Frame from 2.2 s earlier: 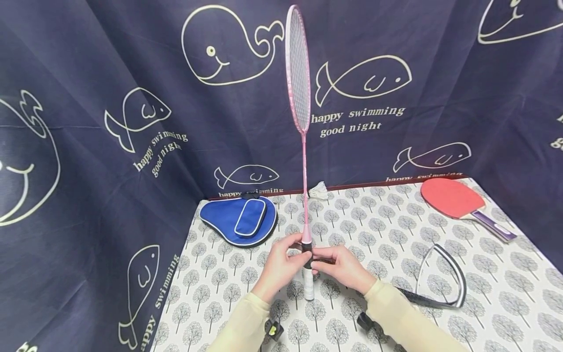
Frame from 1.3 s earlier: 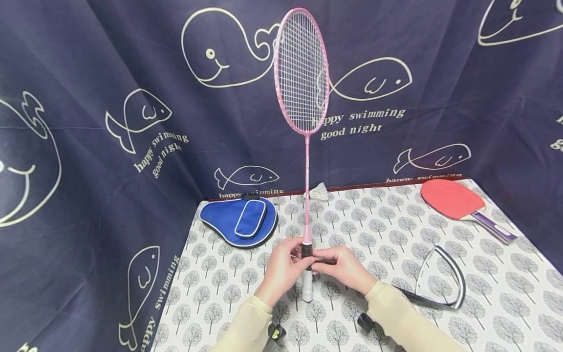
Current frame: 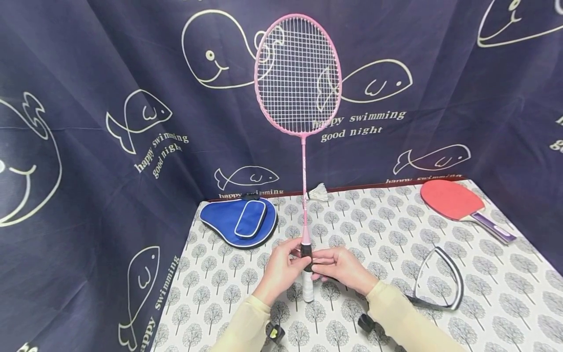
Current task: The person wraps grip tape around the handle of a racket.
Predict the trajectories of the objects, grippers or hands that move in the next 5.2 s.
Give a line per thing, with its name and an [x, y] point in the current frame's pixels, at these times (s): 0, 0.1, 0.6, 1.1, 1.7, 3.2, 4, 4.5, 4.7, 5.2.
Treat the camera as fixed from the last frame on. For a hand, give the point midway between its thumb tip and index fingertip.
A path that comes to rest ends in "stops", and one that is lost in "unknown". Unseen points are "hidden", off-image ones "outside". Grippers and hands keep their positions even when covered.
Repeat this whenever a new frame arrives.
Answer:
pink badminton racket: [304, 141] [304, 140] [299, 140] [302, 139] [299, 140] [297, 139] stops

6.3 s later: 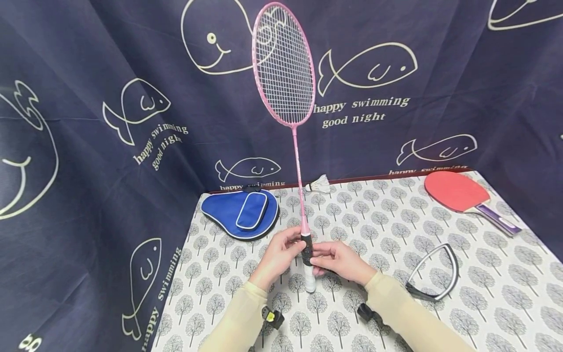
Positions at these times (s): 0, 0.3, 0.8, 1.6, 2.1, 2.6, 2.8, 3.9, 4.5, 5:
left hand: [313, 238] [312, 238] [315, 250] [314, 247] [315, 247] stops

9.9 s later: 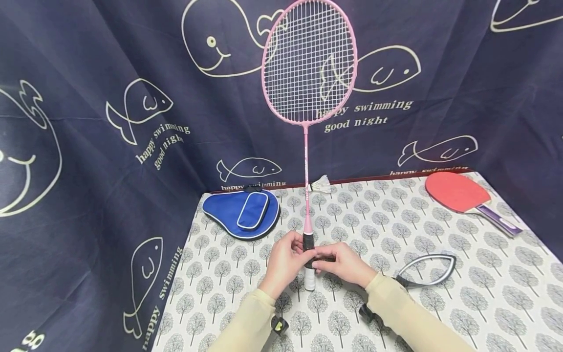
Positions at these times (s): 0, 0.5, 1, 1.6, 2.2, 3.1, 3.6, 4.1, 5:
pink badminton racket: [305, 129] [305, 130] [306, 130] [302, 129] [303, 129] [300, 129] [298, 129] [296, 130] [293, 130]

